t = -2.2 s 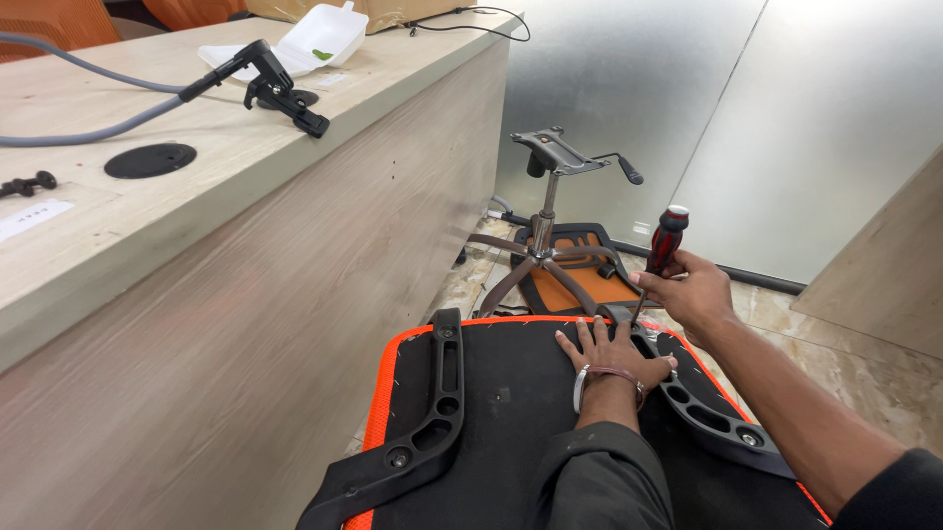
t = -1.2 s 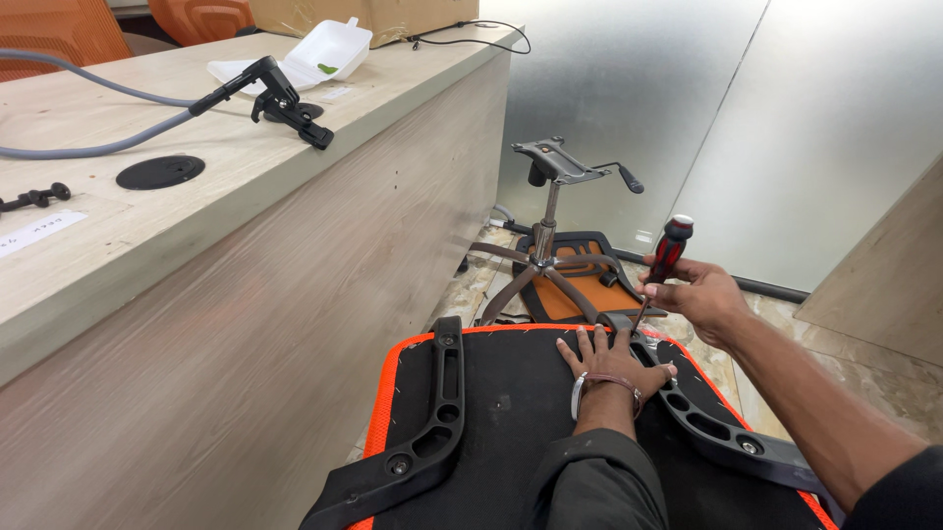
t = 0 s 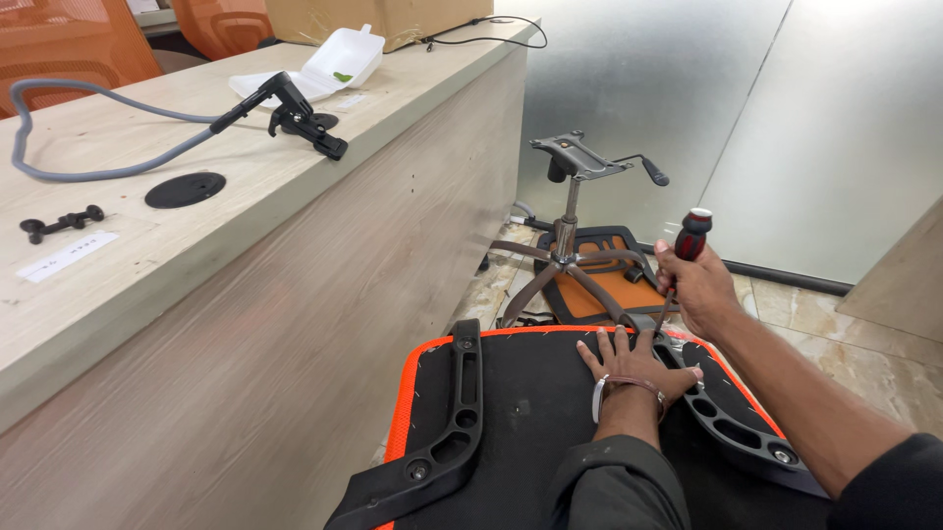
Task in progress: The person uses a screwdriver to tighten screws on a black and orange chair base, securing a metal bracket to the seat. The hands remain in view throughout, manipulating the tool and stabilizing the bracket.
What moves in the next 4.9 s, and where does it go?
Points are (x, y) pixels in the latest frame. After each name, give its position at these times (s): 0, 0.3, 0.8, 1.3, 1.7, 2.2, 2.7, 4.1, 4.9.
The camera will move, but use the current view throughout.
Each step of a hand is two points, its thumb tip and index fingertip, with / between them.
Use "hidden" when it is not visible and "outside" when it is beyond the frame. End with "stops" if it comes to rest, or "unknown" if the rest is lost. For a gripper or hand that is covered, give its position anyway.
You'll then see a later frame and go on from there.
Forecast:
red and black screwdriver: (682, 265) (688, 267) (709, 278) (735, 310) (740, 335) (739, 345) (712, 344) (685, 345) (694, 345)
left hand: (700, 377)/(646, 328) (700, 375)/(644, 330) (668, 388)/(649, 348) (643, 399)/(640, 389) (641, 413)/(641, 412) (647, 420)/(642, 406) (655, 432)/(652, 421) (663, 435)/(662, 419) (666, 436)/(664, 423)
right hand: (655, 246)/(664, 253) (659, 254)/(677, 257) (687, 261)/(678, 274) (717, 288)/(705, 298) (725, 309)/(705, 323) (721, 318)/(701, 339) (689, 319)/(693, 319) (642, 337)/(657, 336) (658, 324)/(673, 336)

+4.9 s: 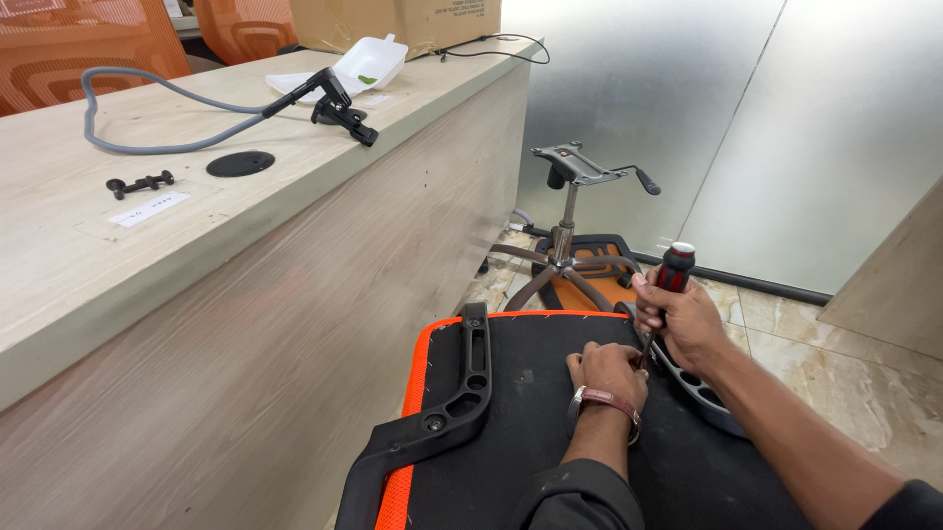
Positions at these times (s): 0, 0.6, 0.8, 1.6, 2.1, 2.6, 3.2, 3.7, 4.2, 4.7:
red and black screwdriver: (666, 296) (669, 295) (663, 293) (686, 297) (690, 303) (696, 305) (688, 300) (692, 301) (677, 293) (693, 296)
right hand: (636, 278)/(649, 289) (653, 318)/(655, 297) (659, 318)/(650, 291) (655, 332)/(662, 309) (659, 336)/(663, 320) (655, 338)/(663, 322) (657, 340)/(655, 326) (650, 343)/(655, 318) (645, 341)/(644, 329) (654, 340)/(653, 326)

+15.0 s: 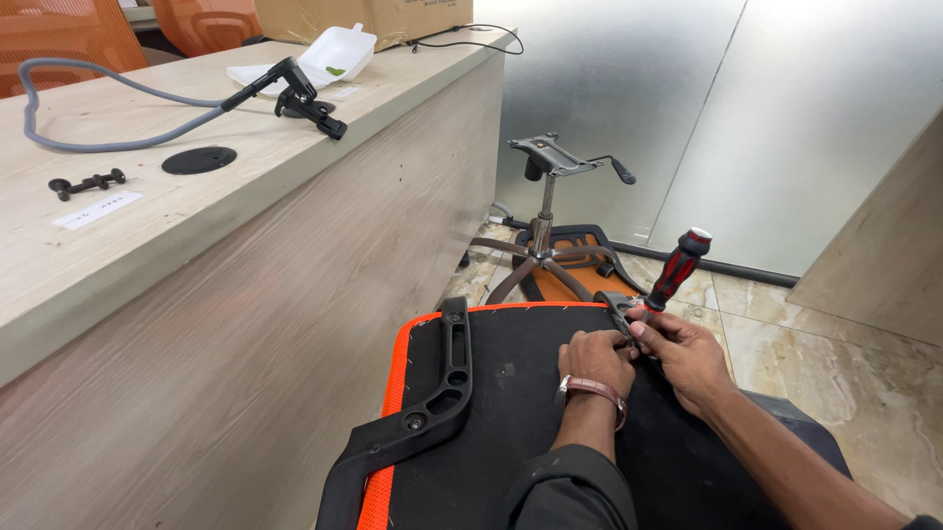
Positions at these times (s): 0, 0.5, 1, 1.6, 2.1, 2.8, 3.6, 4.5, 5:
right hand: (635, 329)/(627, 318) (636, 329)/(629, 320) (628, 331)/(624, 326) (635, 329)/(629, 323) (634, 332)/(626, 322) (630, 333)/(626, 322) (648, 319)/(653, 316) (653, 301)/(647, 276) (648, 294)/(645, 273)

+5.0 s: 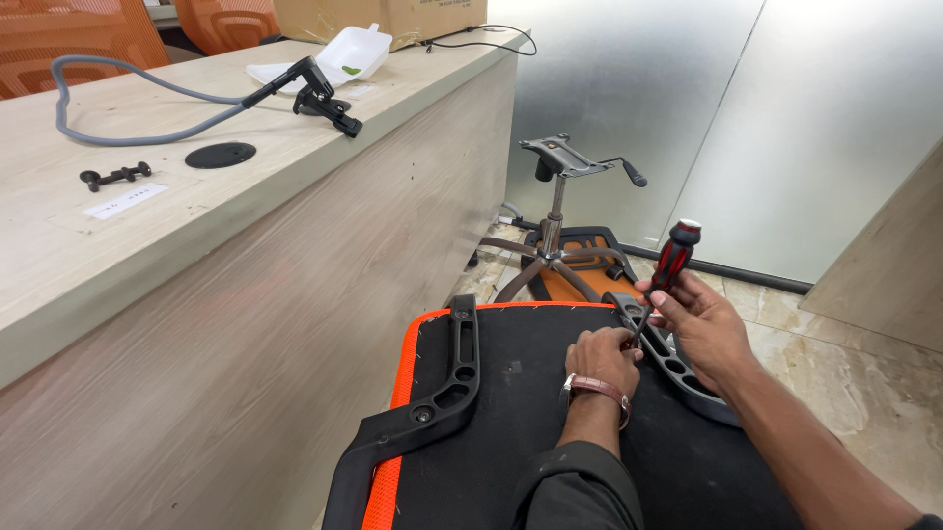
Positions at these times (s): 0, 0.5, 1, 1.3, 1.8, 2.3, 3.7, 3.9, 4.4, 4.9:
red and black screwdriver: (663, 277) (680, 277) (684, 280) (679, 280) (685, 281) (677, 276) (690, 286) (686, 282) (684, 281) (678, 278)
right hand: (656, 296)/(653, 274) (673, 292)/(667, 275) (666, 302)/(670, 280) (665, 302)/(666, 283) (672, 301)/(670, 282) (671, 296)/(664, 276) (659, 302)/(664, 281) (668, 299)/(667, 275) (672, 297)/(672, 279) (674, 302)/(671, 283)

